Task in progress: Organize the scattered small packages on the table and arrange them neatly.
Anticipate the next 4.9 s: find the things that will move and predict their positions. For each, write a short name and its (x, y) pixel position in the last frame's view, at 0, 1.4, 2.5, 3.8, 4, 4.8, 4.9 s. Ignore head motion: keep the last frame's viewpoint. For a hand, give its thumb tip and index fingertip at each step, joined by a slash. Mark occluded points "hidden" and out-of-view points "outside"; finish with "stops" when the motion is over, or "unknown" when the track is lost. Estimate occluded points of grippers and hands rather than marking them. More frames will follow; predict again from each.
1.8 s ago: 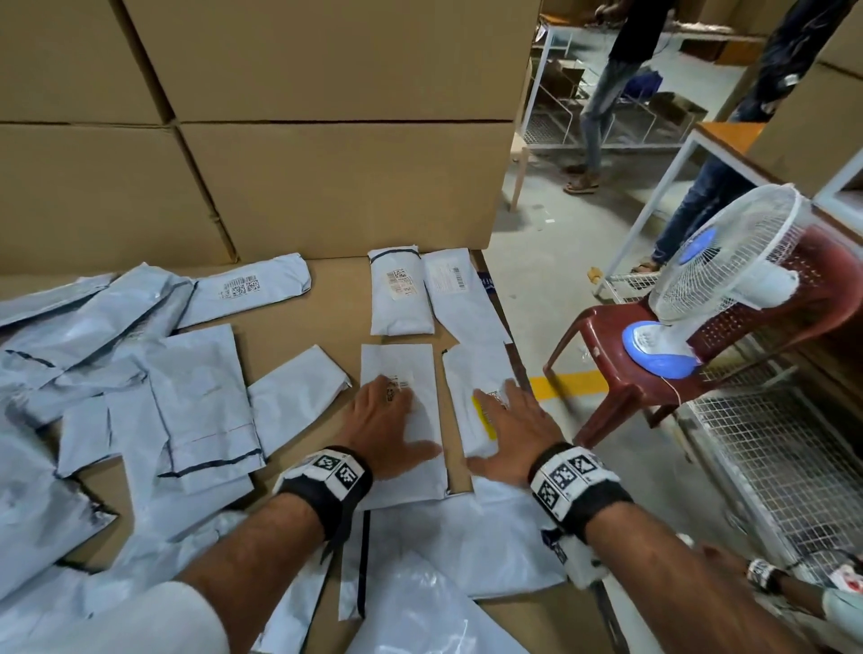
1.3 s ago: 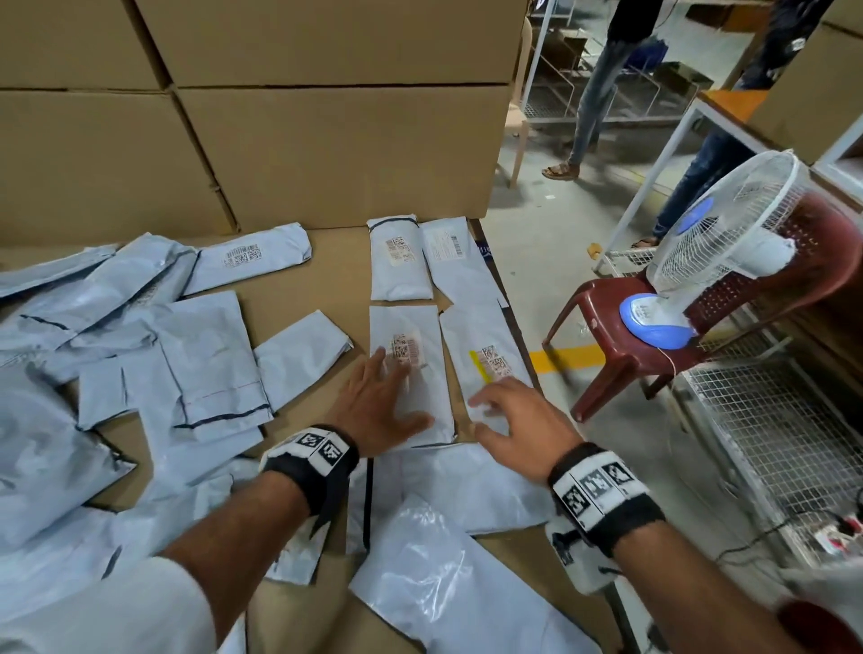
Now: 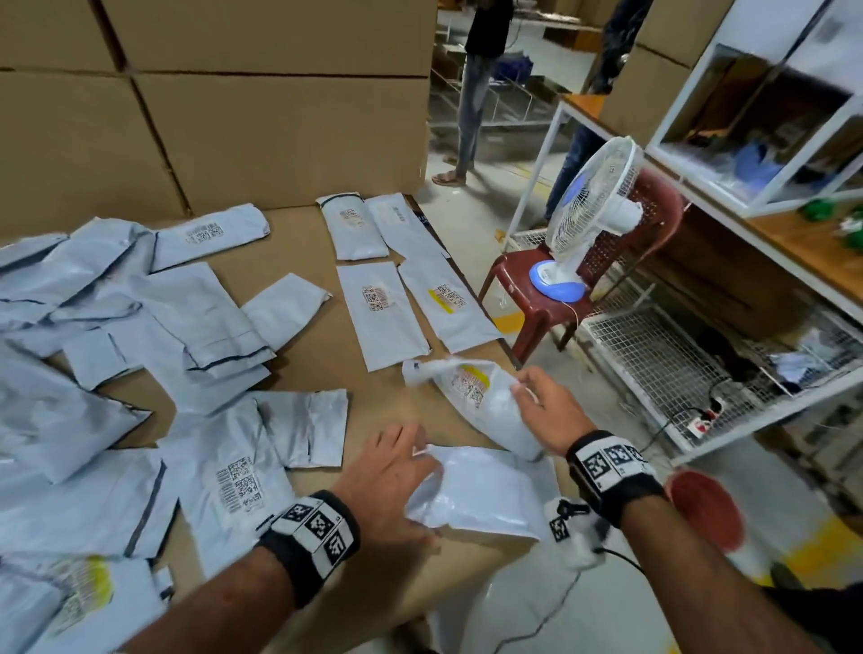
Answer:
long grey mailer with yellow-striped label: (481, 401) (517, 408) (526, 407) (484, 385) stops
glossy grey mailer with pale white label: (479, 492) (479, 425) (465, 432) (409, 371) stops
grey mailer with yellow label and black seal: (285, 309) (285, 309) (285, 309) (262, 327) (258, 324) (265, 300) (269, 315)
small grey mailer with yellow-striped label: (193, 313) (193, 313) (193, 313) (149, 317) stops
left hand: (449, 537)/(437, 477) (508, 468)/(450, 396) (449, 374)/(408, 335) (193, 372)/(162, 361) (208, 348)/(196, 334) (266, 346)/(259, 326) (257, 343)/(254, 326)
right hand: (515, 387)/(514, 390) (511, 451)/(513, 420) (480, 462)/(486, 416) (258, 332)/(281, 305) (261, 331)/(268, 304) (267, 300)/(295, 276) (271, 290)/(308, 265)

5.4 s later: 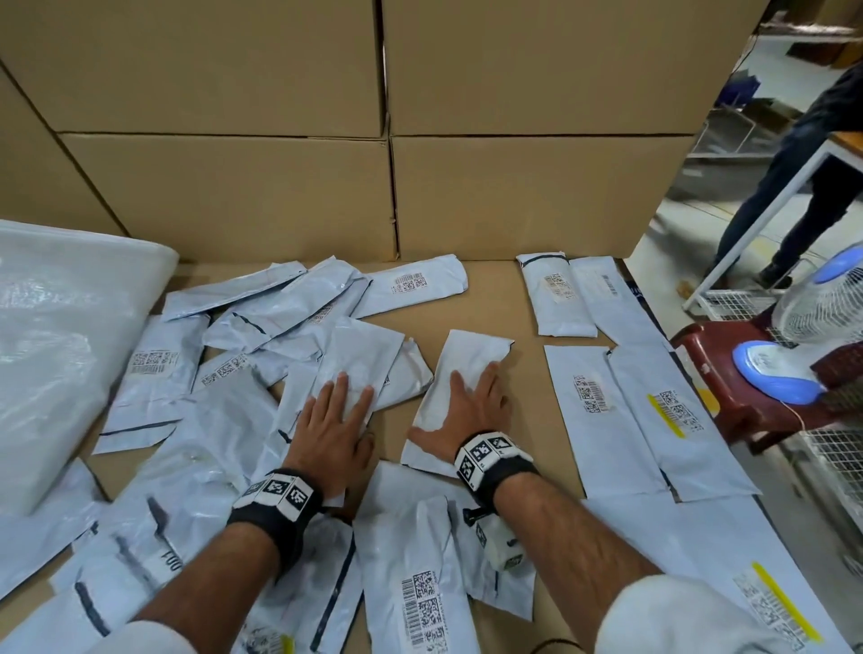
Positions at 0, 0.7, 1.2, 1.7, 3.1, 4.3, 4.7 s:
grey mailer with yellow label and black seal: (458, 398) (473, 362) (476, 393) (502, 401) (517, 425) (517, 425) (510, 420)
small grey mailer with QR label: (410, 283) (410, 283) (410, 283) (410, 283) (439, 287) (498, 293) (497, 299)
left hand: (372, 433)/(368, 387) (374, 436)/(369, 393) (427, 417)/(423, 376) (440, 407)/(433, 372) (398, 415)/(370, 371) (393, 432)/(370, 382) (377, 454)/(349, 395)
right hand: (408, 430)/(456, 374) (490, 405)/(476, 344) (465, 440)/(473, 389) (485, 437)/(493, 394) (430, 304)/(449, 274) (482, 325)/(489, 302) (481, 396)/(487, 351)

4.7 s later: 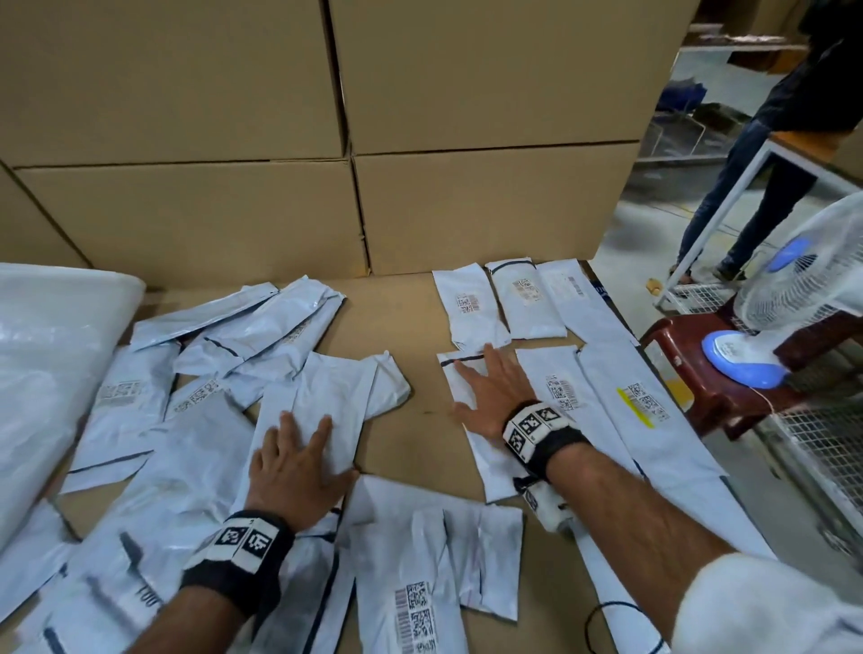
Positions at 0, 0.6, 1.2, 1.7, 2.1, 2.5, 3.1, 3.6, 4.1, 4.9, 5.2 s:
small grey mailer with yellow-striped label: (330, 405) (336, 415) (362, 431) (344, 412) (386, 308) (408, 293) (412, 306) stops
short grey mailer with QR label: (386, 384) (386, 384) (386, 384) (386, 384) (386, 384) (386, 384) (359, 396) (351, 427) (418, 417) (427, 428) (427, 428)
long grey mailer with QR and barcode label: (409, 593) (409, 593) (409, 593) (409, 593) (409, 593) (409, 593) (409, 593) (409, 593) (409, 593) outside outside
creased grey mailer with yellow-striped label: (456, 537) (456, 537) (456, 537) (456, 537) (456, 537) (456, 537) (456, 537) (456, 537) (456, 537) (464, 513) (447, 508)
left hand: (356, 469)/(326, 412) (318, 468)/(271, 414) (283, 478)/(289, 438) (287, 485)/(281, 438) (285, 490)/(286, 442) (288, 510)/(290, 473) (331, 494)/(274, 436) (293, 486)/(239, 467) (295, 491)/(242, 469) (409, 565)/(388, 538) (390, 569)/(398, 546)
right hand: (457, 403)/(460, 358) (331, 468)/(339, 419) (361, 444)/(373, 409) (334, 473)/(345, 415) (377, 347)/(392, 315) (398, 315)/(416, 299) (355, 420)/(344, 372) (348, 469)/(337, 403) (392, 460)/(430, 404) outside/(414, 591) outside/(436, 638)

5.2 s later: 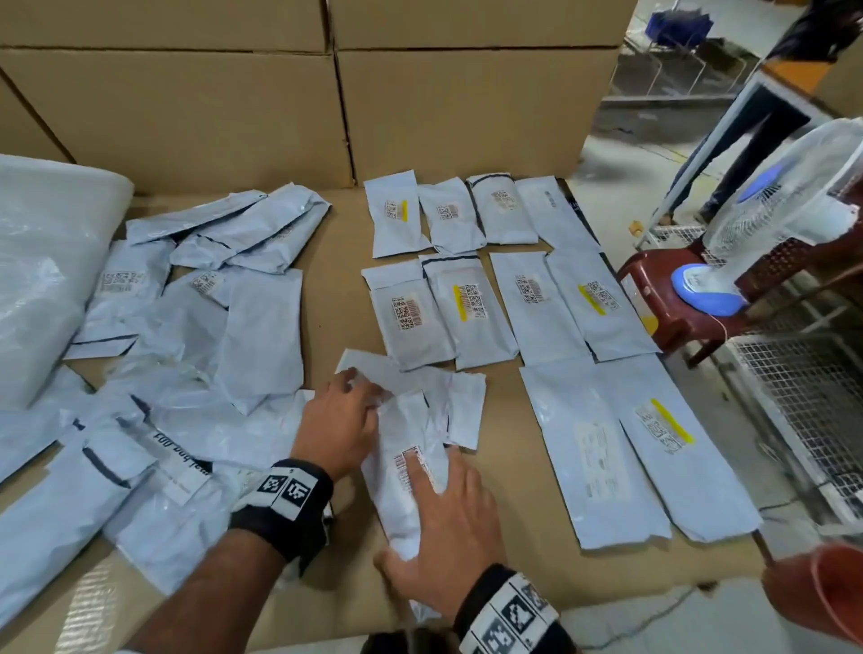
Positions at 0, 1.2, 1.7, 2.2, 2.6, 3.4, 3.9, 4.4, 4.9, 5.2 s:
short grey mailer with QR label: (407, 313) (407, 313) (407, 313) (407, 313) (407, 313) (407, 313) (407, 313) (407, 313) (417, 312) (431, 313)
long grey mailer with QR and barcode label: (411, 483) (516, 452) (516, 452) (516, 452) (516, 452) (508, 433) (508, 429) (522, 427) stops
creased grey mailer with yellow-striped label: (425, 391) (409, 448) (335, 409) (296, 473) (303, 484) (437, 491) (470, 489) (322, 488) (90, 400) (90, 400)
flat grey mailer with yellow label and black seal: (263, 334) (263, 334) (263, 334) (263, 334) (263, 334) (263, 334) (263, 334) (263, 334) (263, 334) (284, 332)
left hand: (372, 408)/(380, 398) (354, 463)/(358, 442) (288, 458)/(278, 429) (308, 433)/(311, 380) (319, 444)/(331, 397) (424, 474)/(402, 407) (426, 481)/(405, 415) (320, 416)/(309, 365) (268, 423)/(269, 389) (246, 375)/(244, 347)
right hand: (386, 547)/(410, 456) (394, 496)/(407, 420) (361, 416)/(382, 387) (371, 441)/(368, 402) (343, 479)/(391, 423) (483, 462)/(506, 417) (468, 478)/(485, 427) (377, 406)/(401, 356) (387, 362)/(415, 325) (286, 362)/(320, 319)

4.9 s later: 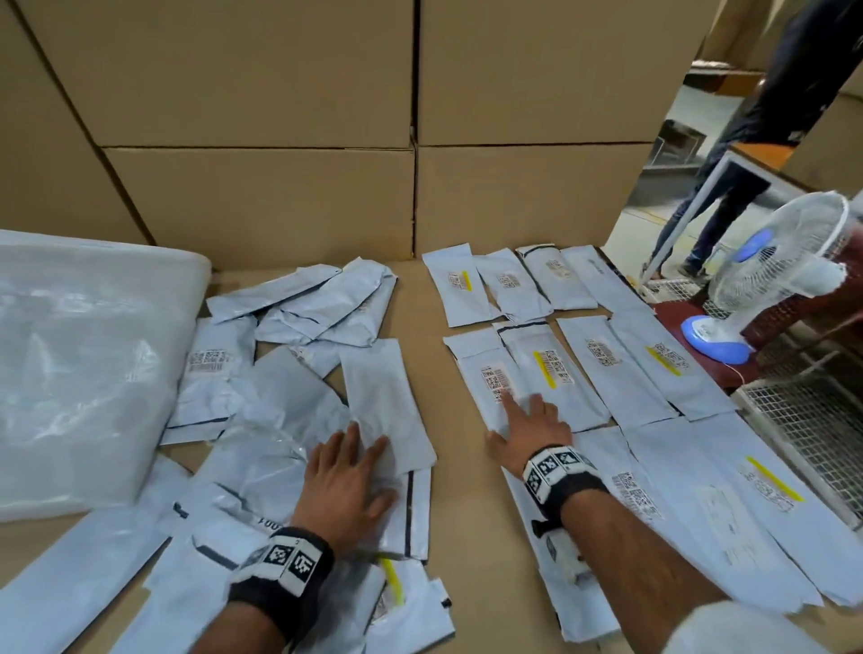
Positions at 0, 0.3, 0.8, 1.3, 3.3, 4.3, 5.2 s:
flat grey mailer with yellow label and black seal: (386, 405) (387, 406) (392, 408) (384, 401) (384, 401) (384, 401) (434, 397)
small grey mailer with yellow-striped label: (361, 318) (361, 318) (361, 318) (379, 296) (418, 291) stops
grey mailer with barcode and black seal: (333, 298) (333, 298) (333, 298) (333, 298) (328, 266) (365, 286) (370, 296)
left hand: (393, 505)/(376, 467) (369, 455)/(351, 424) (342, 469)/(331, 445) (340, 471)/(336, 450) (302, 461)/(324, 435) (357, 481)/(349, 452) (347, 476)/(351, 440)
right hand: (491, 433)/(509, 393) (404, 439)/(424, 392) (373, 378)/(398, 364) (398, 319)/(392, 317) (298, 299)/(334, 286) (355, 314)/(366, 283) (452, 401)/(458, 374)

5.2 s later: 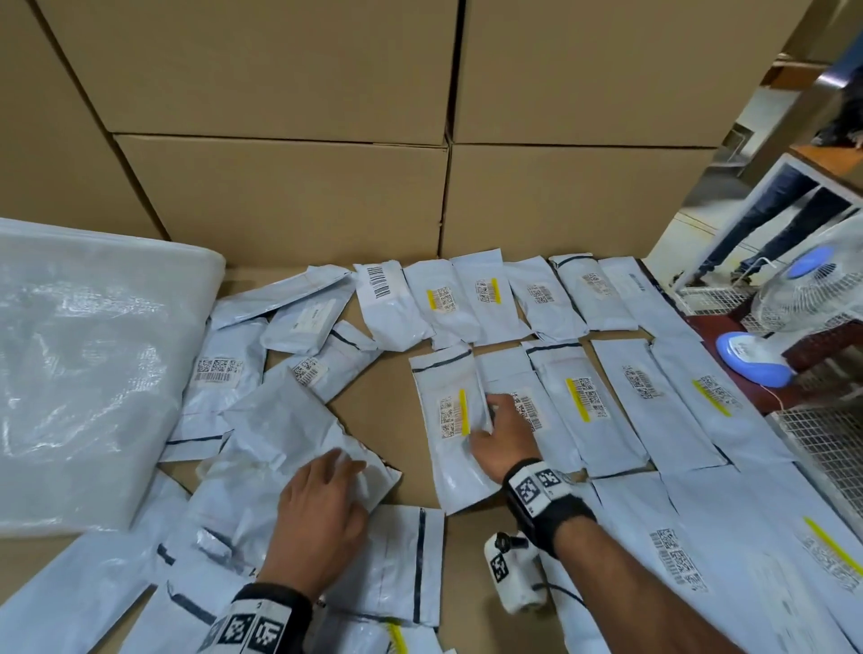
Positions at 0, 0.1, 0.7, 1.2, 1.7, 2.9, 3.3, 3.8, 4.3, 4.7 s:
crumpled grey mailer with QR label: (307, 434) (307, 434) (308, 432) (387, 452) (410, 437) (405, 426) stops
grey mailer with yellow barcode label and black seal: (384, 560) (384, 560) (384, 560) (384, 560) (384, 560) (322, 527) (453, 563) (473, 582) (501, 598) (512, 630)
small grey mailer with yellow label and torn corner: (401, 639) (401, 639) (401, 639) (401, 639) (401, 639) (401, 639) (398, 631) (355, 611) (389, 608) (380, 590)
small glossy mailer with printed text and white label: hidden hidden outside outside outside outside outside outside outside (295, 601)
left hand: (356, 515)/(362, 472) (362, 513)/(367, 470) (358, 510)/(351, 478) (373, 524)/(334, 443) (377, 437)/(365, 435) (306, 613)/(253, 500) (392, 632)/(373, 554) outside/(352, 564) outside/(374, 568) outside/(310, 633)
right hand: (475, 433)/(481, 402) (481, 435)/(487, 390) (421, 448)/(424, 394) (398, 476)/(392, 464) (381, 443)/(435, 377) (374, 564)/(369, 546) (488, 620)/(494, 554) outside/(505, 609) (486, 646)/(502, 576) outside/(368, 625)

